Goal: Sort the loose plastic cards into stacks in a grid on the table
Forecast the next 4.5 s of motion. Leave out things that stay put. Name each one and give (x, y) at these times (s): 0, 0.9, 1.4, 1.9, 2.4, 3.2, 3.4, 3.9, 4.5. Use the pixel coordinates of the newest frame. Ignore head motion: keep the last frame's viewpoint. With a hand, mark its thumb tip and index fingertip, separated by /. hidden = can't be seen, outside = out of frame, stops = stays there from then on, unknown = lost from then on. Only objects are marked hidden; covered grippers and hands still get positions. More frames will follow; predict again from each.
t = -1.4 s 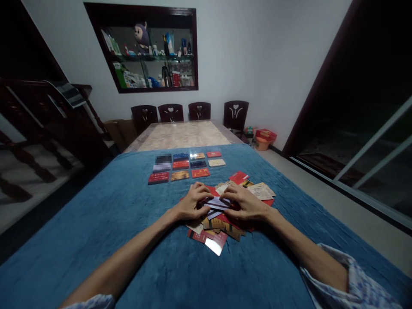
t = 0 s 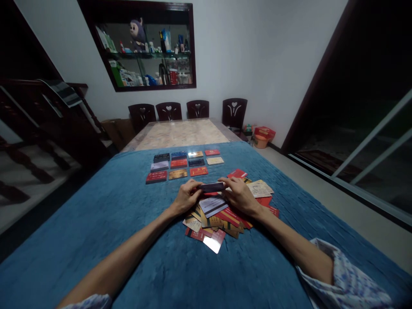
lavender plastic card: (212, 187) (211, 184) (210, 183) (205, 182) (193, 182) (168, 173) (162, 169) (156, 165) (156, 164)
left hand: (200, 190)/(205, 186) (197, 190)/(204, 180) (199, 191)/(204, 176) (197, 190)/(201, 175) (186, 190)/(192, 175) (164, 182)/(170, 169) (160, 177)/(164, 167) (154, 173)/(158, 164) (153, 172)/(157, 166)
right hand: (223, 190)/(217, 182) (222, 189)/(214, 178) (219, 188)/(215, 175) (217, 187)/(211, 176) (205, 188)/(200, 176) (181, 180)/(179, 171) (174, 177)/(174, 168) (170, 170)/(169, 166) (169, 169)/(167, 167)

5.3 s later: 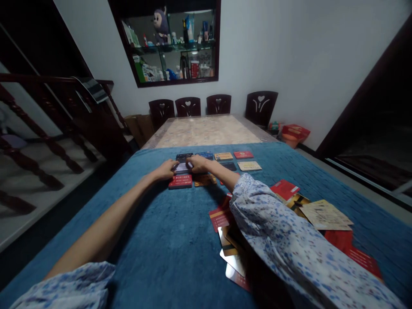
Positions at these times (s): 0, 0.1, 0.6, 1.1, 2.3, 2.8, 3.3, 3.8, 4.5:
cream plastic card: (326, 215) (326, 215) (326, 215) (326, 215) (326, 215) (326, 215) (324, 215) (324, 215) (316, 212)
left hand: (174, 173)/(180, 166) (174, 173)/(180, 166) (173, 168)/(177, 163) (190, 170)/(190, 174) (247, 187)/(249, 193) (274, 203)/(278, 203) (307, 223)/(307, 221) (303, 224)/(295, 220) (289, 213)/(288, 214)
right hand: (193, 171)/(187, 168) (193, 171)/(187, 168) (200, 167)/(195, 164) (224, 167)/(222, 171) (292, 190)/(289, 196) (313, 202)/(301, 199) (332, 219)/(309, 206) (314, 220)/(301, 207) (310, 217)/(300, 208)

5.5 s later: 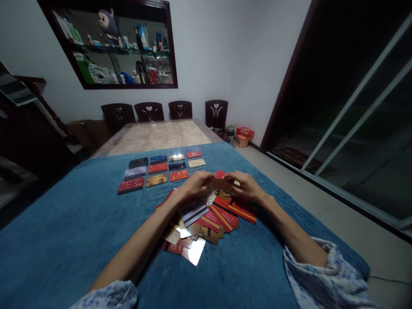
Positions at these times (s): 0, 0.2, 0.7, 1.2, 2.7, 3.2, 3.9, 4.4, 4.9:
cream plastic card: (220, 184) (219, 184) (218, 183) (219, 182) (202, 165) (197, 161) stops
left hand: (207, 186)/(214, 184) (208, 186)/(216, 180) (210, 186)/(213, 180) (210, 187)/(212, 180) (195, 174)/(196, 170) (189, 168)/(190, 166) (188, 169)/(190, 169) (189, 170)/(191, 170) (193, 167)/(195, 167)
right hand: (228, 184)/(223, 182) (229, 186)/(221, 179) (226, 182)/(219, 177) (225, 188)/(218, 176) (212, 170)/(210, 168) (205, 165)/(203, 163) (204, 166)/(201, 164) (202, 166)/(202, 165) (211, 165)/(205, 162)

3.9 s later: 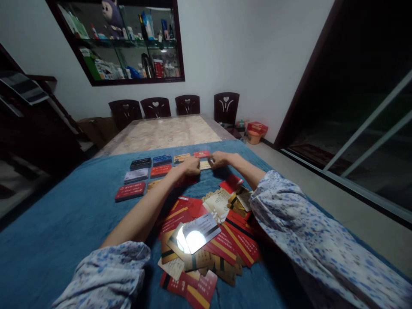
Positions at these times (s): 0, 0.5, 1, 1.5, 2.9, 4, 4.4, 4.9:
red plastic card: (231, 184) (231, 184) (231, 184) (231, 184) (228, 183) (222, 176) stops
left hand: (195, 171)/(198, 171) (196, 172)/(199, 172) (201, 170)/(203, 169) (211, 177)/(212, 179) (215, 189)/(223, 187) (208, 179)/(216, 171) stops
right hand: (214, 168)/(210, 165) (211, 168)/(210, 167) (221, 167)/(215, 163) (235, 174)/(226, 174) (234, 179)/(226, 180) (230, 175)/(224, 171) (230, 177)/(223, 167) (230, 176)/(224, 164)

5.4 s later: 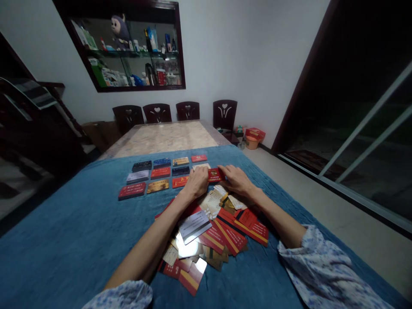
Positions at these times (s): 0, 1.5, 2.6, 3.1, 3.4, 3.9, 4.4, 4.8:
red plastic card: (214, 175) (201, 154) (198, 157) stops
left hand: (206, 179)/(208, 174) (194, 161)/(195, 157) (193, 164)/(194, 161) (193, 165)/(194, 162) (195, 165)/(196, 160) (197, 165)/(201, 164) (200, 175)/(205, 175) (209, 187)/(213, 188)
right hand: (221, 180)/(218, 168) (207, 159)/(206, 154) (206, 161)/(204, 159) (206, 160)/(204, 158) (208, 160)/(203, 155) (216, 159)/(212, 160) (223, 170)/(221, 172) (237, 182)/(235, 185)

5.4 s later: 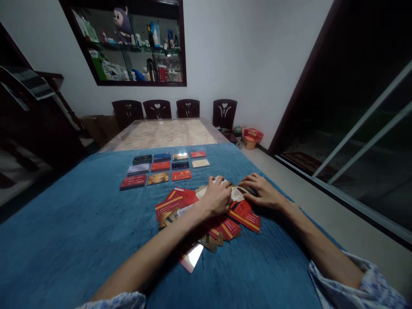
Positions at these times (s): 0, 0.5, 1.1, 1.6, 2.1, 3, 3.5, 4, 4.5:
cream plastic card: (238, 194) (238, 195) (238, 193) (236, 189) (235, 187) (232, 184) (228, 183) (221, 178) (209, 169)
left hand: (231, 199)/(229, 197) (235, 201)/(229, 200) (229, 197)/(224, 199) (226, 189)/(228, 189) (221, 188)/(228, 183) (219, 189)/(226, 182) (218, 188)/(222, 181) (212, 183)/(213, 177) (201, 176)/(201, 172)
right hand: (243, 194)/(237, 189) (243, 199)/(236, 191) (245, 196)/(237, 194) (245, 190)/(236, 187) (242, 190)/(236, 183) (238, 190)/(232, 176) (236, 189)/(231, 177) (228, 184)/(223, 172) (217, 174)/(214, 168)

